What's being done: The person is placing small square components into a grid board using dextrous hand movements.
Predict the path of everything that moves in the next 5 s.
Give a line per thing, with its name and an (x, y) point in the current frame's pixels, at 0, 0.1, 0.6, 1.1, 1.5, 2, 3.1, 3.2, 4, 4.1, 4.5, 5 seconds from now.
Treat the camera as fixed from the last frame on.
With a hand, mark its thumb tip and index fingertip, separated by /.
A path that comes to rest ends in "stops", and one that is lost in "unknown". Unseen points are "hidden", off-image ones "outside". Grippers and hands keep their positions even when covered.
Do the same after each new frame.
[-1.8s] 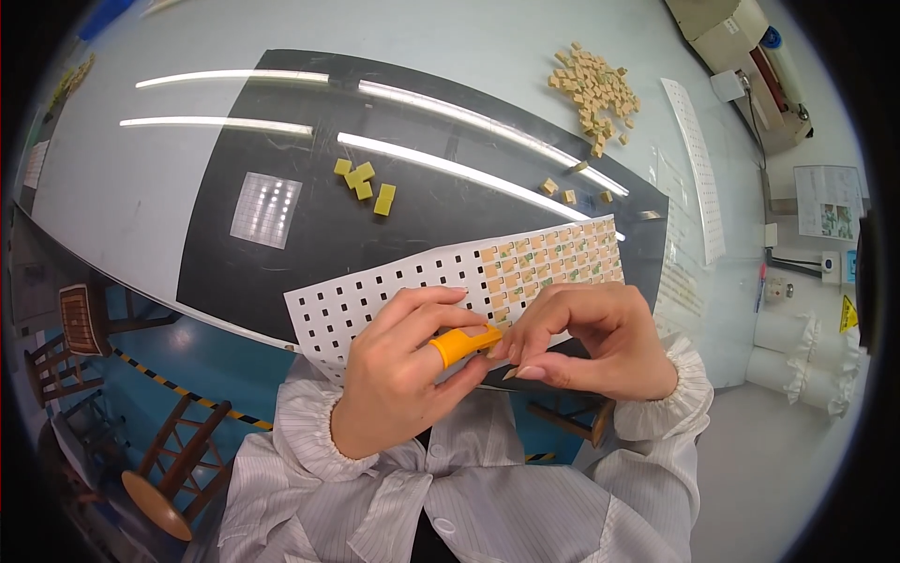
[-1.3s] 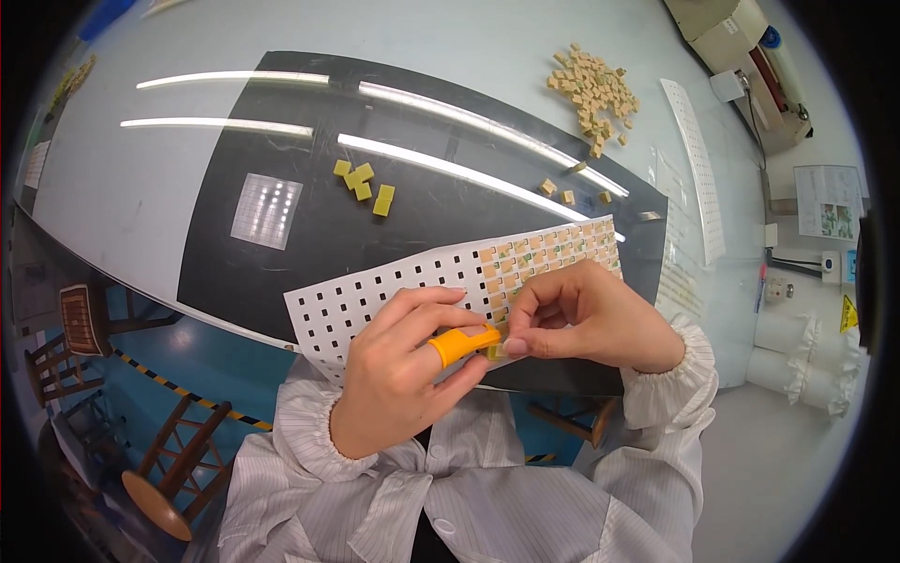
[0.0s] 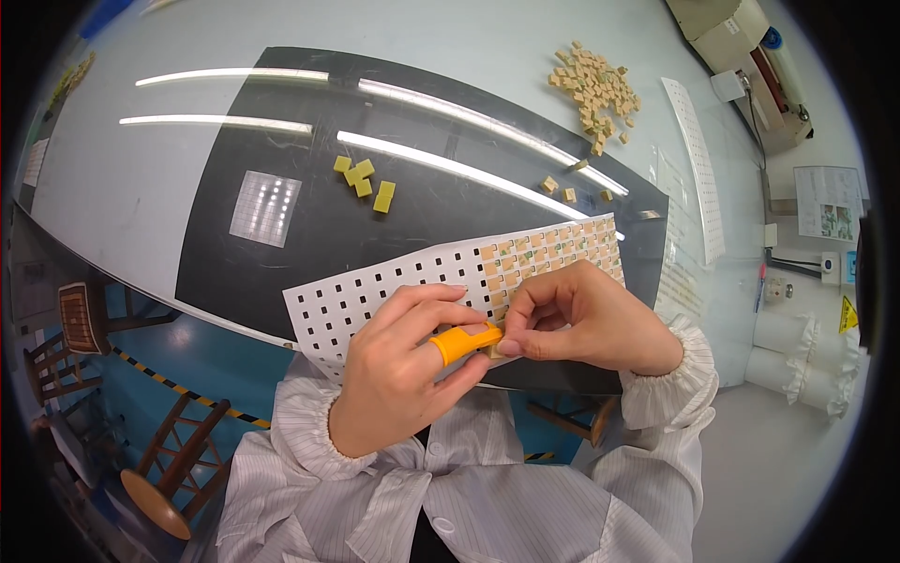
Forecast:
right hand: (510, 355)/(513, 350) (508, 355)/(513, 350) (518, 342)/(532, 336) (514, 336)/(522, 318) (516, 334)/(529, 324) (502, 346)/(507, 350) (497, 343)/(506, 346) (496, 345)/(506, 346) (502, 336)/(513, 324) (504, 330)/(514, 318) (510, 321)/(520, 309) (503, 344)/(508, 347)

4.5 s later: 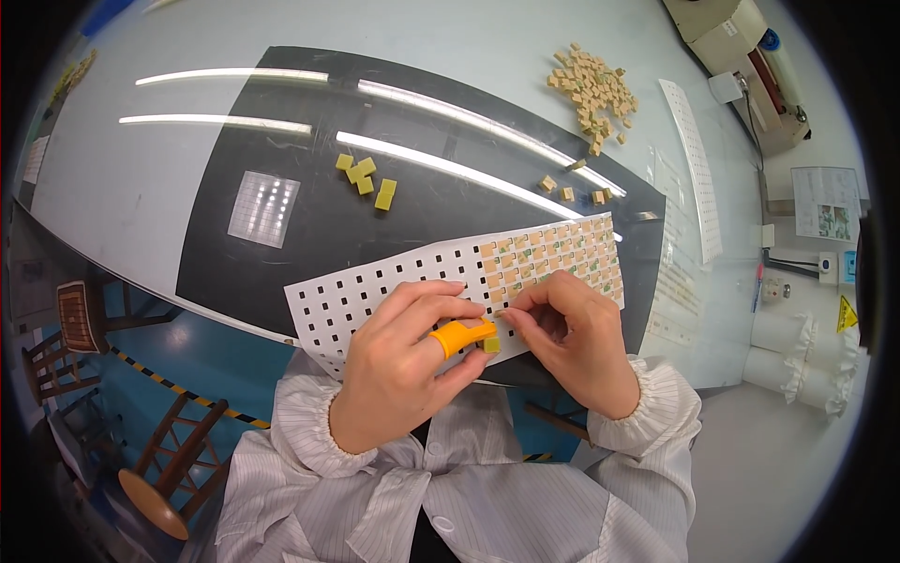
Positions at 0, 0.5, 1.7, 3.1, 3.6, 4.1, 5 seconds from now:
right hand: (511, 319)/(521, 307) (504, 341)/(509, 345) (503, 346)/(507, 346) (552, 277)/(556, 254) (524, 304)/(531, 289) (523, 302)/(532, 289) (522, 344)/(530, 336)

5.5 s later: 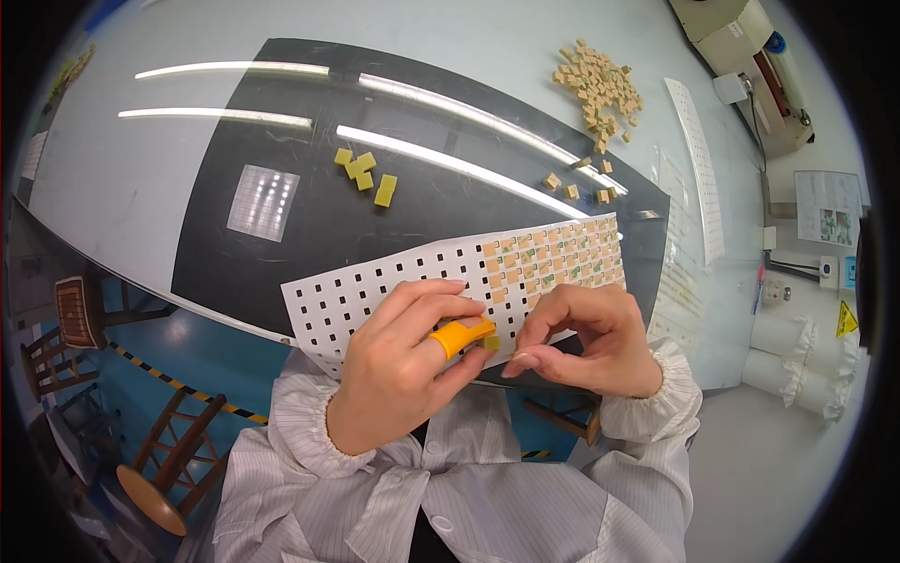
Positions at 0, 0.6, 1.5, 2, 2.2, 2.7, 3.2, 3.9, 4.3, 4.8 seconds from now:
right hand: (518, 359)/(529, 347) (505, 341)/(512, 344) (502, 341)/(508, 343) (497, 344)/(515, 329) (498, 352)/(511, 334) (514, 316)/(520, 302) (512, 303)/(521, 294) (504, 345)/(514, 346) stops

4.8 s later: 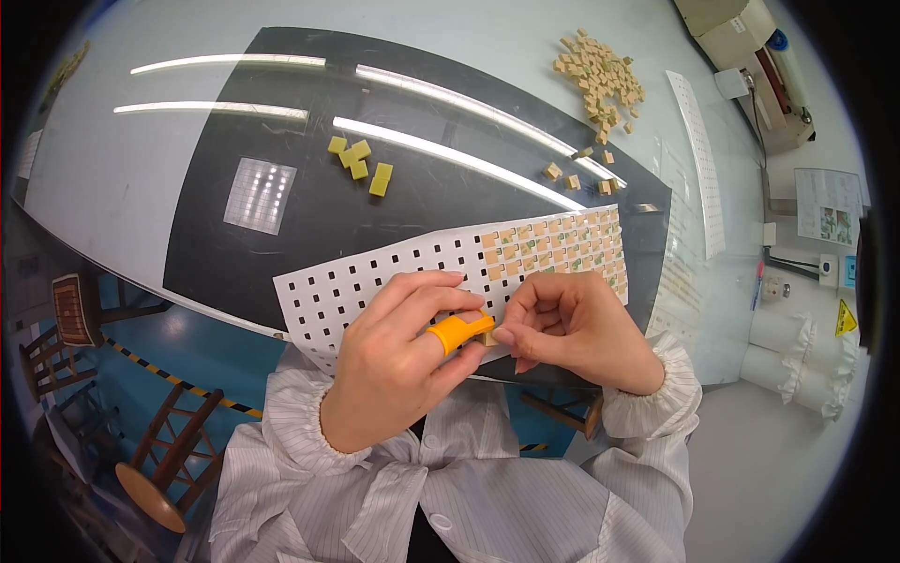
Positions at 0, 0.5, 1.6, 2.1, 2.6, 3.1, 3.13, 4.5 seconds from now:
white sticker sheet with tan squares: (461, 279) (461, 279) (463, 295) stops
stack of yellow-green blocks: (485, 338) (482, 336) (475, 317) stops
left hand: (473, 345)/(474, 318) (468, 346)/(472, 317) (465, 326)/(458, 297) (465, 331)/(456, 302) (463, 331)/(462, 301) stops
right hand: (499, 340)/(509, 338) (495, 351)/(510, 341) (505, 305)/(512, 284) (507, 295)/(515, 282) (496, 319)/(504, 321) (495, 318)/(503, 326) (494, 318)/(502, 326) (502, 327)/(503, 316)

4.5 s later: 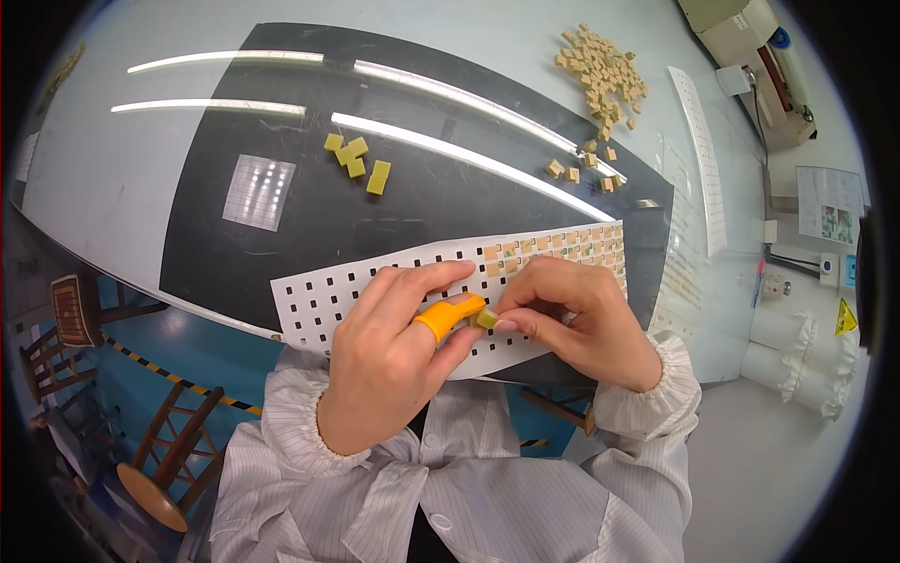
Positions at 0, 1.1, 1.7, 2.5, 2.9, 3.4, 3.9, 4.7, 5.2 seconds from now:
right hand: (503, 326)/(504, 316) (515, 308)/(526, 292) (506, 322)/(511, 297) (537, 295)/(539, 275) (528, 293)/(535, 280) (501, 324)/(508, 326) (496, 322)/(502, 327) (494, 322)/(504, 326) (489, 335)/(502, 317)

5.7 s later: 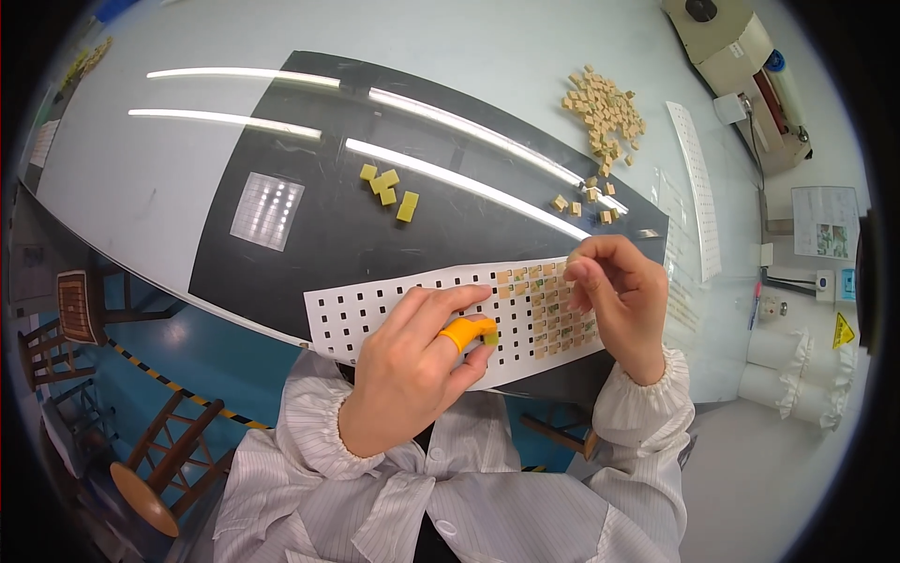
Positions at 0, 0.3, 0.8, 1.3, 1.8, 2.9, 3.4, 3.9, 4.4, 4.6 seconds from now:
long yellow-green block: (406, 207) (406, 207) (417, 202) (398, 219) (396, 229) (397, 219) (404, 244) (399, 203) (455, 232) (522, 310)
small yellow-green block: (388, 196) (388, 196) (388, 196) (388, 196) (388, 196) (401, 209) (408, 212) (406, 212) (459, 236) (519, 310)
left hand: (475, 350)/(473, 327) (484, 351)/(475, 330) (495, 356)/(476, 341) (496, 357)/(486, 333) (495, 358)/(488, 335) (497, 357)/(490, 335) (495, 359)/(485, 340) (496, 356)/(487, 338) (490, 355)/(479, 334) (489, 357)/(478, 320)
right hand: (574, 262)/(573, 266) (600, 206)/(597, 204) (451, 214)/(435, 193) (434, 234)/(418, 211) (427, 247)/(423, 218) (425, 234)/(420, 209) (437, 257)/(424, 235) (421, 219)/(419, 197) (471, 252)/(466, 228) (531, 323)/(524, 304)

